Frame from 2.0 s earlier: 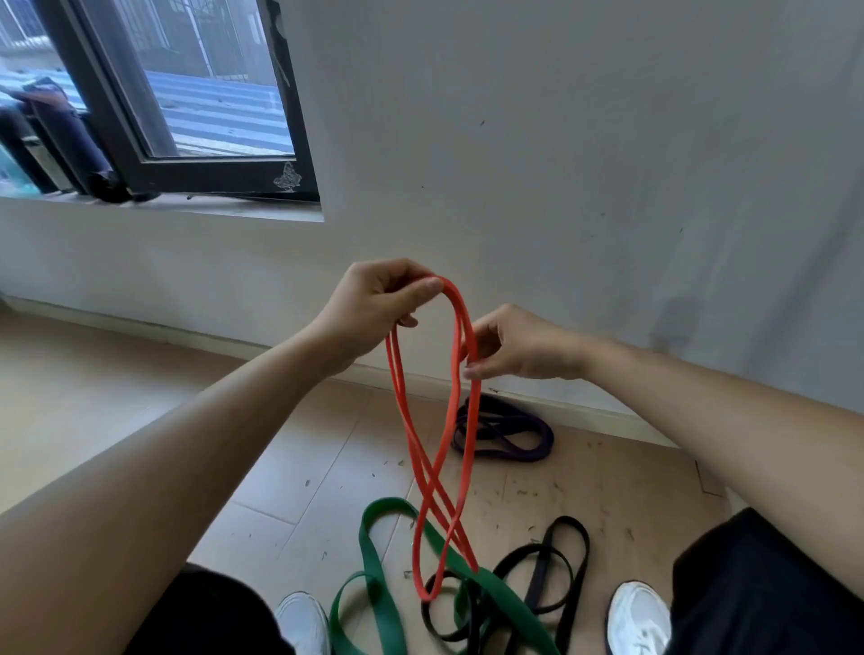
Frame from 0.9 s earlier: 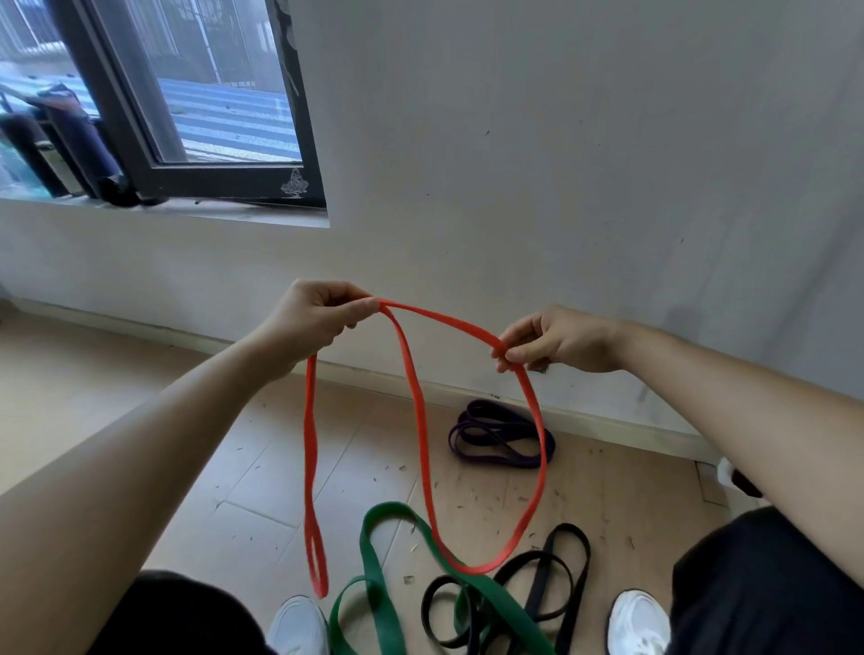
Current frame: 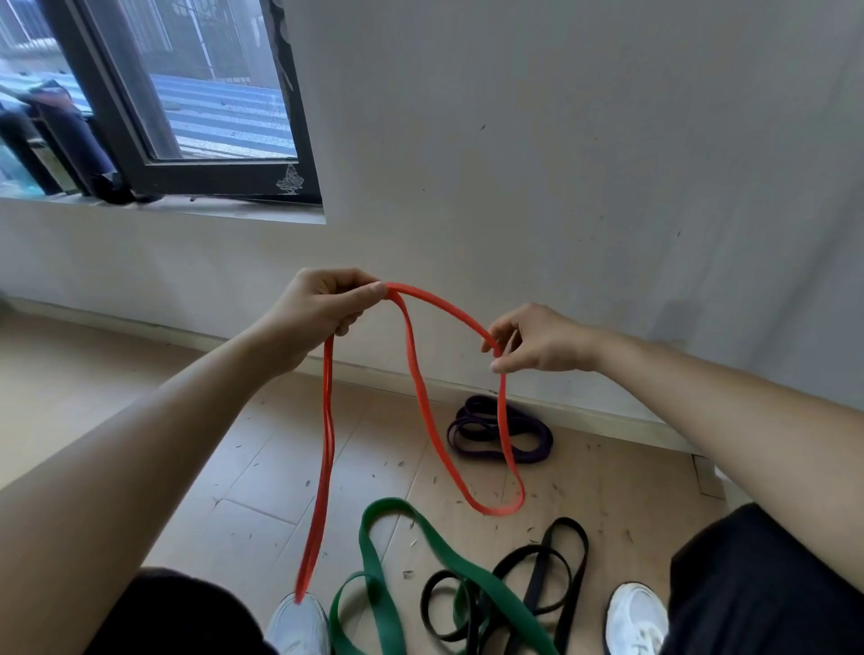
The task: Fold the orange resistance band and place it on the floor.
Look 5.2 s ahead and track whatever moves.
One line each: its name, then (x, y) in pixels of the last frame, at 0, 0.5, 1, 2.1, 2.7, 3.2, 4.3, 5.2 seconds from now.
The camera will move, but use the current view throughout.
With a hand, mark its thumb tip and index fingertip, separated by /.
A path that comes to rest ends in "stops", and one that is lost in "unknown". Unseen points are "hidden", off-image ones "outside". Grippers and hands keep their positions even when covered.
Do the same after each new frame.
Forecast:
orange resistance band: (416, 378) (435, 420) (412, 322) (432, 407) (388, 365) (402, 357) (382, 367) (416, 346)
left hand: (383, 286)/(391, 298) (391, 286)/(398, 296) (317, 263)/(326, 277) (434, 342)/(428, 343) (379, 301)/(381, 301) (349, 287)/(354, 291) (356, 309)/(360, 313) (369, 299)/(374, 289)
right hand: (490, 366)/(483, 352) (438, 363)/(439, 364) (486, 377)/(482, 373) (451, 360)/(447, 349) (490, 374)/(490, 369) (512, 346)/(508, 352) (549, 366)/(539, 361) (497, 398)/(492, 390)

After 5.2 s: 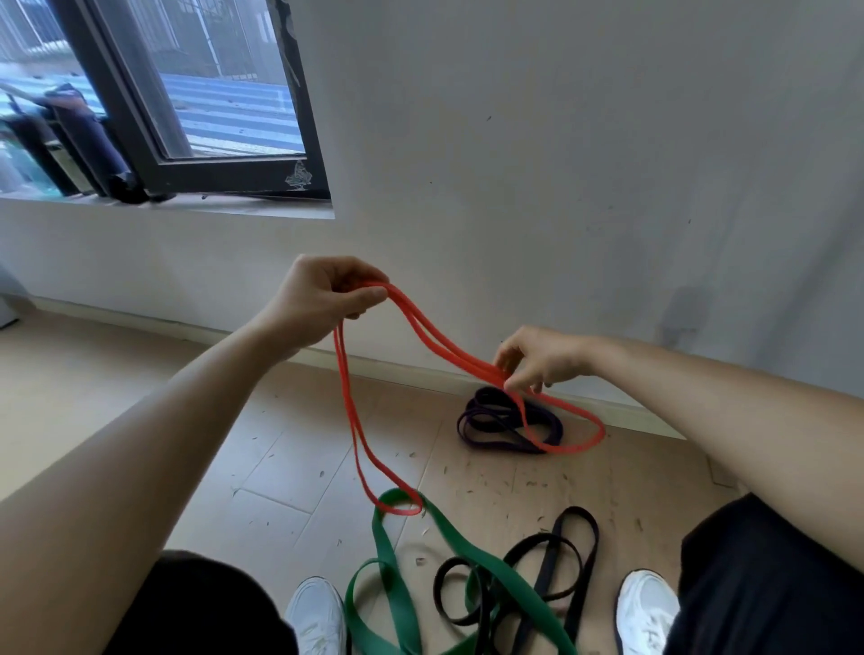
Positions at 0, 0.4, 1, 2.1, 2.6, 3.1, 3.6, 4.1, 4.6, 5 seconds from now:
orange resistance band: (425, 338) (424, 403) (422, 376) (391, 387) (402, 386) (412, 374) (437, 336) (500, 399) (469, 371) (439, 355)
left hand: (379, 292)/(384, 282) (434, 301)/(441, 278) (383, 236)/(388, 216) (389, 245)/(399, 242) (395, 240)/(408, 230) (299, 199)/(308, 190) (297, 363)/(304, 353) (446, 377)/(452, 346) (461, 344)/(456, 337) (421, 368)/(427, 358)
right hand: (506, 388)/(501, 380) (426, 331)/(421, 319) (384, 345)/(388, 346) (417, 356)/(413, 353) (383, 362)/(371, 339) (403, 400)/(406, 407) (449, 356)/(456, 358) (473, 357)/(475, 351) (488, 371)/(490, 365) (467, 344)/(456, 332)

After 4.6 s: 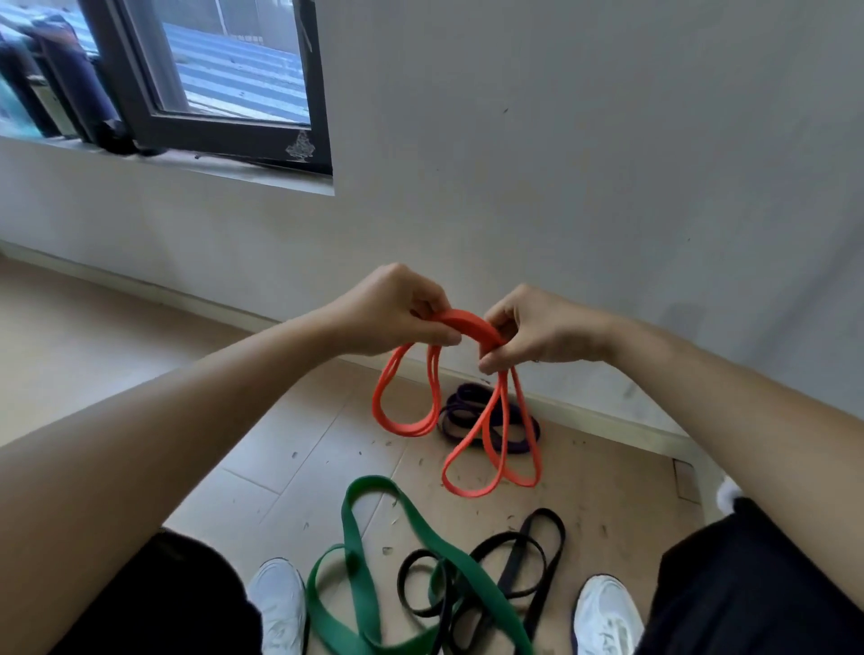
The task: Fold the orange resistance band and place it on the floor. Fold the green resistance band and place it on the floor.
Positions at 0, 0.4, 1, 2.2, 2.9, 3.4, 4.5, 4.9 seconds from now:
orange resistance band: (463, 365) (433, 344) (448, 369) (437, 345) (480, 465) (476, 463) (492, 468) (492, 468)
green resistance band: (412, 560) (412, 560) (412, 560) (412, 560) (412, 560) (412, 560) (412, 560) (426, 597)
black resistance band: (493, 581) (493, 581) (493, 581) (493, 581) (493, 581) (493, 581) (493, 581) (458, 617)
left hand: (458, 336)/(453, 328) (413, 356)/(421, 347) (445, 335)/(448, 329) (369, 274)/(369, 286) (422, 454)/(420, 458) (443, 456)/(435, 455) (446, 598)/(446, 554) (392, 607)/(401, 602)
right hand: (481, 366)/(484, 360) (464, 336)/(454, 323) (460, 355)/(452, 338) (437, 389)/(433, 354) (509, 492)/(495, 472) (507, 475)/(500, 463) (512, 573)/(503, 535) (465, 599)/(466, 567)

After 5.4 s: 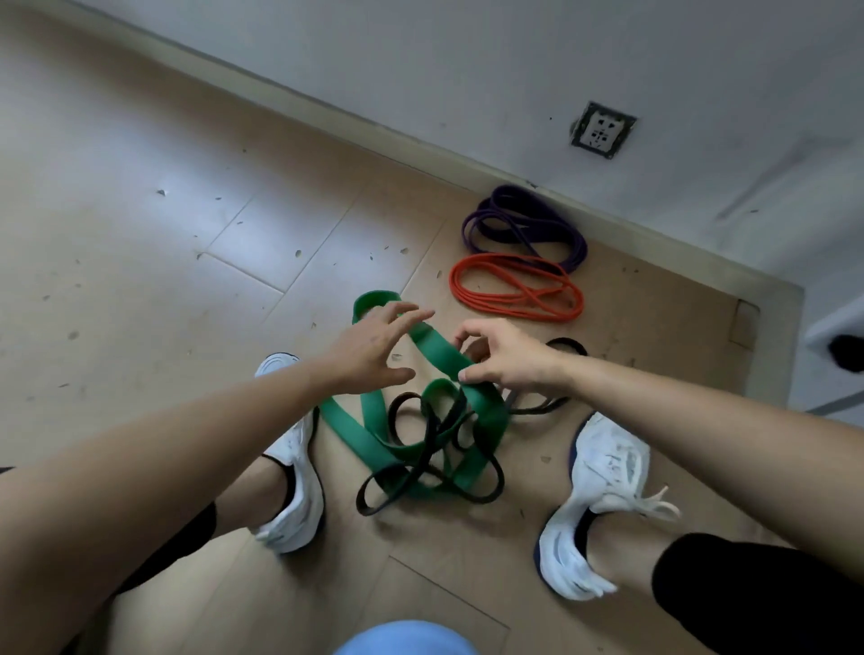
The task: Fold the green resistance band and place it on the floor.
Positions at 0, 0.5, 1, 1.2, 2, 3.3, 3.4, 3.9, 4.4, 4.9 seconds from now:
green resistance band: (425, 398) (428, 410) (446, 379) (466, 354) (394, 185) (414, 207) (419, 207) (477, 196) (427, 150) (431, 250)
left hand: (411, 373)/(428, 314) (366, 345)/(401, 318) (528, 200)/(529, 210) outside/(635, 93) (420, 80)/(431, 65) outside outside (496, 170)/(511, 137) (468, 0)/outside outside
right hand: (465, 377)/(456, 357) (528, 273)/(503, 239) unknown

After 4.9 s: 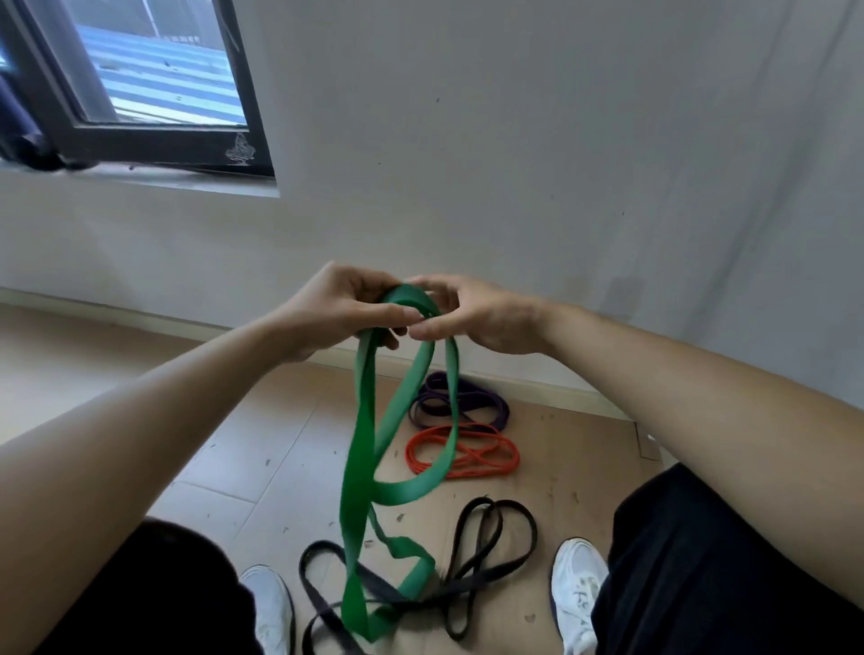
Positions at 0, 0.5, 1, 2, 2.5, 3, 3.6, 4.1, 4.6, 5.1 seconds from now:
green resistance band: (378, 439) (368, 409) (413, 363) (394, 391) (405, 357) (422, 414) (427, 407) (442, 436) (452, 463) (492, 503)
black resistance band: (452, 581) (452, 581) (452, 581) (452, 581) (452, 581) (452, 581) (452, 581) (452, 581) (452, 581) (426, 542)
left hand: (416, 315)/(415, 305) (394, 335)/(384, 313) (413, 356)/(419, 330) (401, 337)/(401, 308) (405, 355)/(400, 347) (419, 331)/(430, 318) (432, 367)/(432, 350) (426, 358)/(422, 317) (372, 485)/(389, 467) (420, 519)/(427, 514)
right hand: (412, 341)/(393, 311) (400, 301)/(400, 282) (481, 195)/(479, 189) (412, 299)/(410, 281) (466, 242)/(471, 232) (428, 336)/(423, 315) (447, 306)/(444, 302) (424, 349)/(429, 336) (453, 422)/(444, 409) (528, 485)/(511, 469)

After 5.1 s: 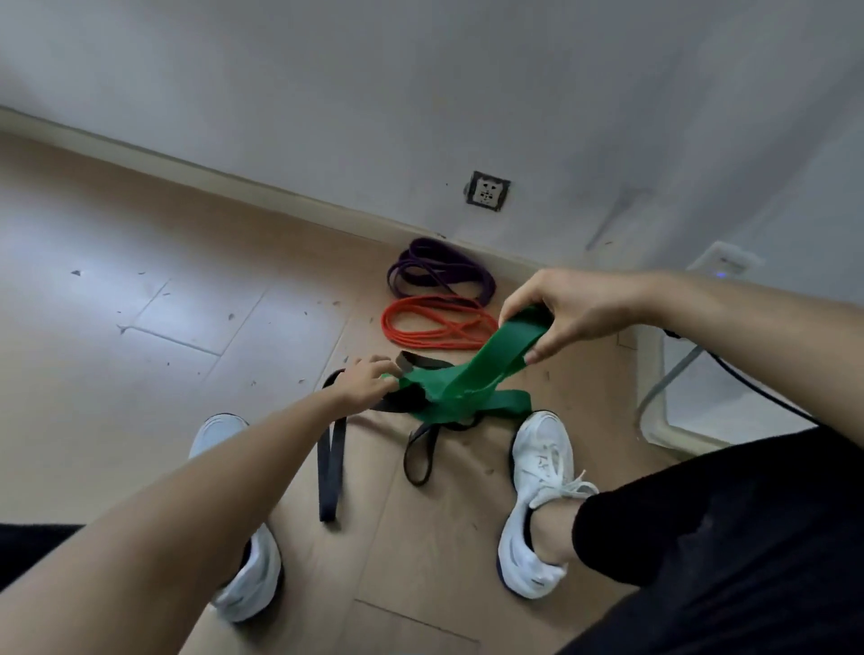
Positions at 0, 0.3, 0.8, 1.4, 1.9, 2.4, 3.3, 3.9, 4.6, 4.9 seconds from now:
green resistance band: (479, 375) (479, 385) (485, 403) (462, 391) (468, 376) (480, 403) (477, 439) (464, 430) (449, 386) (456, 326)
black resistance band: (398, 405) (409, 428) (413, 433) (388, 408) (346, 420) (375, 440) (402, 423) (364, 393) (360, 456) (360, 456)
left hand: (394, 384)/(401, 380) (392, 424)/(391, 440) (426, 429)/(431, 415) (367, 324)/(369, 314) (238, 412)/(247, 408) (362, 423)/(397, 388) (411, 447)/(421, 423) (278, 375)/(272, 398) (455, 340)/(464, 329) (463, 276)/(460, 250)
right hand: (521, 361)/(505, 342) (536, 373)/(538, 356) (544, 407)/(544, 388) (542, 418)/(535, 397) (539, 354)/(547, 343) (508, 382)/(511, 364) (503, 452)/(502, 439) (521, 437)/(517, 428) (462, 331)/(461, 316) (460, 234)/(458, 225)

